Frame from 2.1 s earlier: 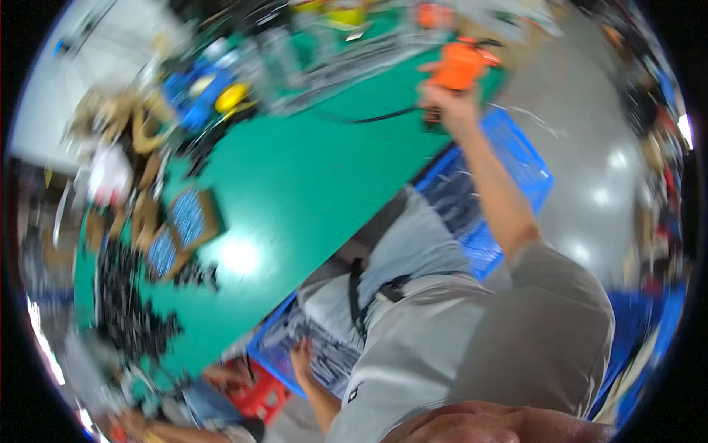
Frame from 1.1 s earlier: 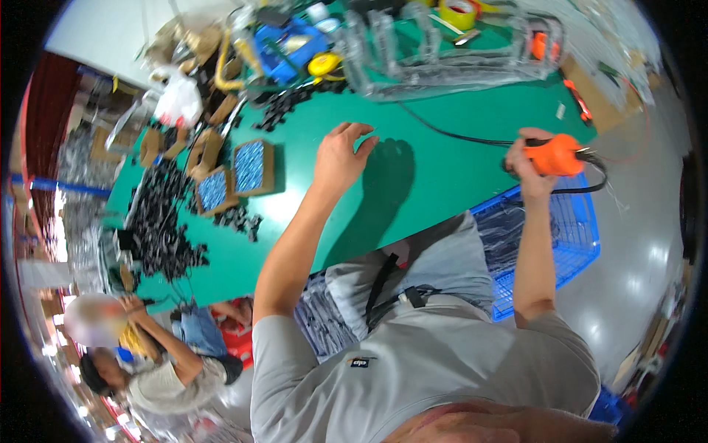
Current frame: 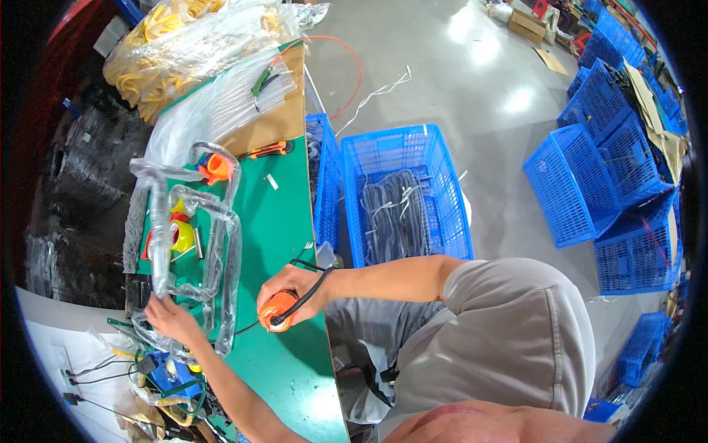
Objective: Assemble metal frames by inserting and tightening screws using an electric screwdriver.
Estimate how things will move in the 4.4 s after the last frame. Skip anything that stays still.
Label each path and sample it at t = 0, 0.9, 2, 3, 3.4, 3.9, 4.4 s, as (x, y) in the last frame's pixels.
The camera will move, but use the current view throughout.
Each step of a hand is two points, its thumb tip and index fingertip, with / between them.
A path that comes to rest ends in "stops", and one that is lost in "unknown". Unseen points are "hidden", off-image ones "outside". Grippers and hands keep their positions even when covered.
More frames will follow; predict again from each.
orange electric screwdriver: (279, 310) (297, 258) (288, 242) (278, 255) (282, 245) (268, 281) (267, 294)
plastic-wrapped U-shaped metal frame: (159, 249) (211, 429) (342, 384) (292, 379) stops
left hand: (164, 294)/(154, 292) (188, 401)/(174, 386) (340, 374)/(343, 361) (286, 354)/(269, 351) (263, 438)/(260, 442) (258, 438)/(259, 441) (256, 437)/(257, 441)
right hand: (285, 327)/(265, 313) (284, 287)/(277, 271) (278, 269)/(265, 257) (274, 278)/(258, 267) (273, 267)/(258, 255) (271, 309)/(257, 293) (274, 317)/(257, 300)

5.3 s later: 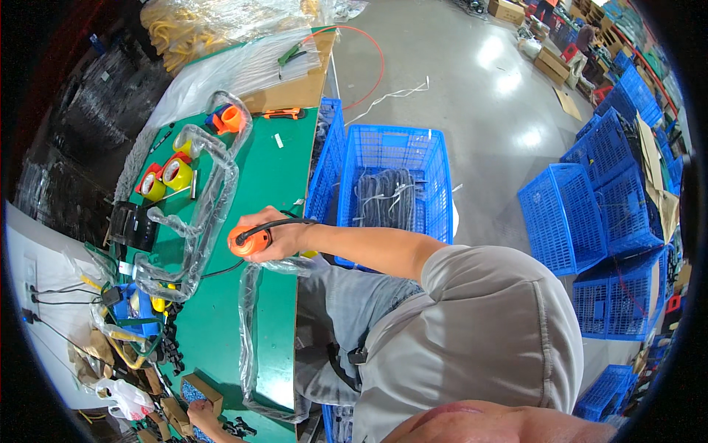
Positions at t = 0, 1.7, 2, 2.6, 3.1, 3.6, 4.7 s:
orange electric screwdriver: (250, 240) (246, 282) (257, 285) (250, 314) (243, 324) (237, 312) (218, 287)
left hand: (206, 405)/(202, 406) (281, 343)/(276, 351) (302, 332)/(291, 339) (304, 335)/(294, 341) (311, 343)/(301, 342) (284, 336)/(275, 336) (244, 339)/(220, 341)
right hand: (252, 261)/(242, 242) (242, 333)/(220, 313) (263, 305)/(232, 291) (255, 311)/(224, 301) (256, 334)/(230, 325) (241, 328)/(221, 319) (201, 275)/(191, 272)

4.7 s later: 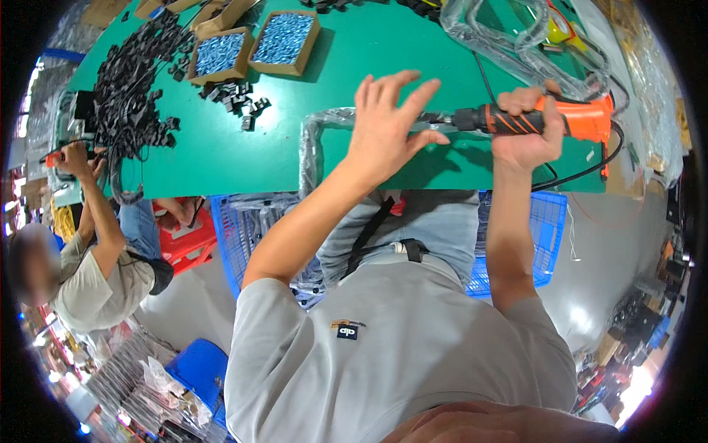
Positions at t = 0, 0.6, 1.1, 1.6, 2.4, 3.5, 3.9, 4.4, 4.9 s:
orange electric screwdriver: (531, 120) (549, 163) (562, 169) (534, 111) (505, 88) (520, 106) (531, 157) (519, 177) (528, 178)
black plastic clip: hidden (244, 123) (402, 118) (428, 116) (429, 115) (430, 115) (429, 112) (431, 119) (431, 119)
small blue screw: (420, 120) (449, 157) (458, 148) hidden hidden hidden hidden hidden hidden
left hand: (435, 123)/(435, 91) (250, 127)/(238, 116) (396, 126)/(392, 101) (429, 126)/(428, 105) (433, 126)/(428, 108) (435, 123)/(430, 106) (435, 121)/(427, 102) (348, 22)/(343, 11) (302, 26)/(295, 19)
right hand: (552, 105)/(548, 86) (579, 154)/(577, 129) (582, 161)/(584, 130) (501, 94)/(511, 70) (459, 82)/(466, 60) (471, 102)/(475, 67) (497, 148)/(512, 121) (473, 161)/(494, 140) (480, 162)/(500, 140)

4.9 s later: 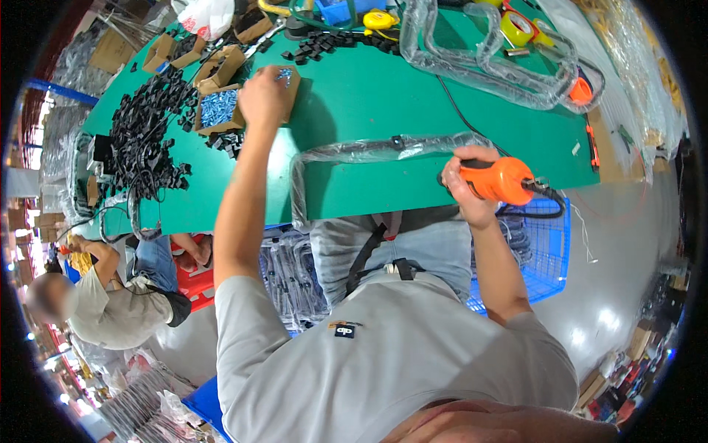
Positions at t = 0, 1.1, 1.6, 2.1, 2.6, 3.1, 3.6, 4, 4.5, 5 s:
orange electric screwdriver: (492, 181) (491, 192) (487, 195) (489, 191) (491, 192) (491, 178) (496, 178) (508, 223) (513, 232) (515, 218)
small blue screw: hidden hidden hidden hidden hidden hidden hidden (360, 152) (387, 183) (395, 184)
left hand: (285, 79)/(279, 73) (229, 115)/(225, 116) (248, 161)/(245, 150) (255, 168)/(247, 158) (260, 156)/(248, 144) (281, 98)/(272, 94) (281, 84)/(275, 85) (352, 149)/(364, 162) (376, 164)/(387, 175) (387, 164)/(397, 176)
right hand: (444, 175)/(458, 151) (449, 179)/(461, 158) (441, 183)/(453, 160) (447, 181)/(462, 156) (444, 182)/(455, 158) (449, 173)/(459, 149) (458, 170)/(466, 149) (511, 224)/(528, 179) (528, 252)/(547, 197) (526, 243)/(540, 189)

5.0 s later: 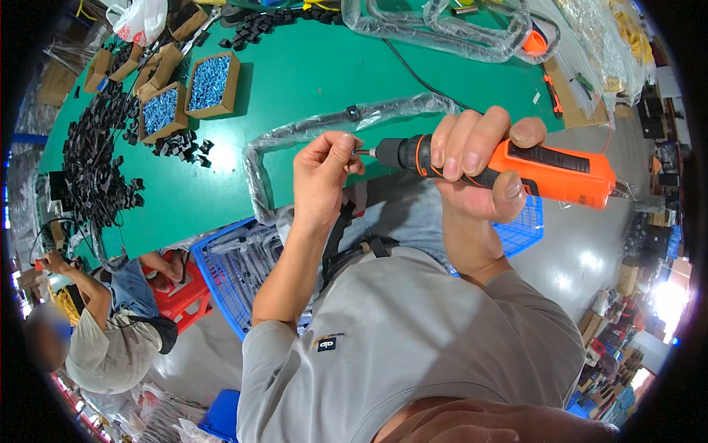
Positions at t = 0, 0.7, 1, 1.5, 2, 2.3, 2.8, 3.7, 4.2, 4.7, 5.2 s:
orange electric screwdriver: (500, 165) (539, 136) (554, 156) (556, 166) (570, 183) (570, 186) (568, 185) (567, 177) (559, 161) (554, 168) (552, 170)
plastic-wrapped U-shaped metal frame: (347, 117) (347, 117) (347, 117) (347, 117) (347, 117) (347, 117) (347, 117) (374, 110) stops
black plastic clip: hidden hidden hidden (304, 51) (419, 104) (409, 133) (438, 139) (496, 146) (491, 145) (486, 146) (486, 142)
small blue screw: (357, 152) (427, 128) (448, 136) (459, 141) (486, 155) (490, 156) (494, 158) hidden hidden hidden hidden
left hand: (344, 135)/(356, 145) (277, 54)/(268, 46) (266, 37)/(255, 31) (303, 58)/(293, 49) (391, 117)/(384, 112) (396, 141)/(364, 136) (395, 150)/(398, 131) (452, 160)/(467, 149) (455, 156)/(469, 150) (453, 158)/(468, 153) (453, 161)/(466, 152)
right hand: (517, 190)/(522, 130) (582, 139)/(577, 109) (585, 166)/(585, 132) (582, 176)/(588, 141) (589, 193)/(595, 164) (589, 191)/(596, 160) (582, 189)/(587, 159) (550, 165)/(561, 144) (520, 145)/(530, 127) (513, 150)/(526, 129) (516, 155)/(532, 135)

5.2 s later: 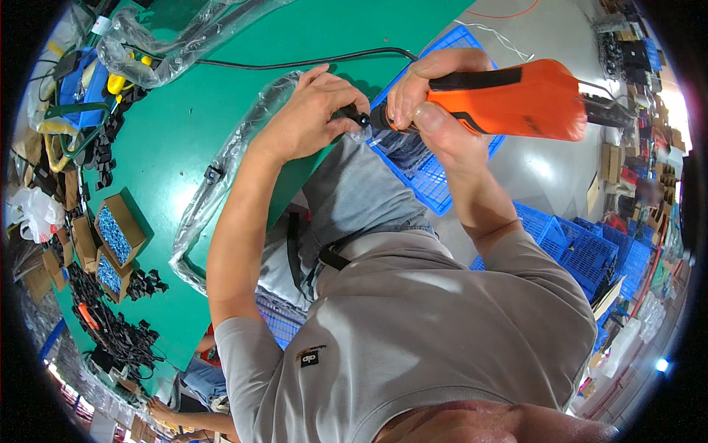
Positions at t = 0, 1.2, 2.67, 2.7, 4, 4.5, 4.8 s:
orange electric screwdriver: (481, 103) (465, 131) (438, 205) (440, 210) (328, 302) (311, 300) (311, 304)
plastic-wrapped U-shaped metal frame: (226, 157) (230, 160) (220, 178) stops
black plastic clip: (356, 115) (352, 117) (316, 222) (316, 222) hidden hidden hidden
left hand: (355, 128)/(364, 107) (360, 133)/(365, 112) (130, 216)/(125, 212) (129, 216)/(125, 212) (261, 241)/(249, 238) (259, 242)/(242, 239) (260, 236)/(245, 235)
right hand: (408, 112)/(420, 64) (413, 158)/(411, 123) (453, 232)/(434, 168) (449, 238)/(431, 175) (424, 330)/(354, 292) (415, 330)/(332, 315) (411, 332)/(324, 332)

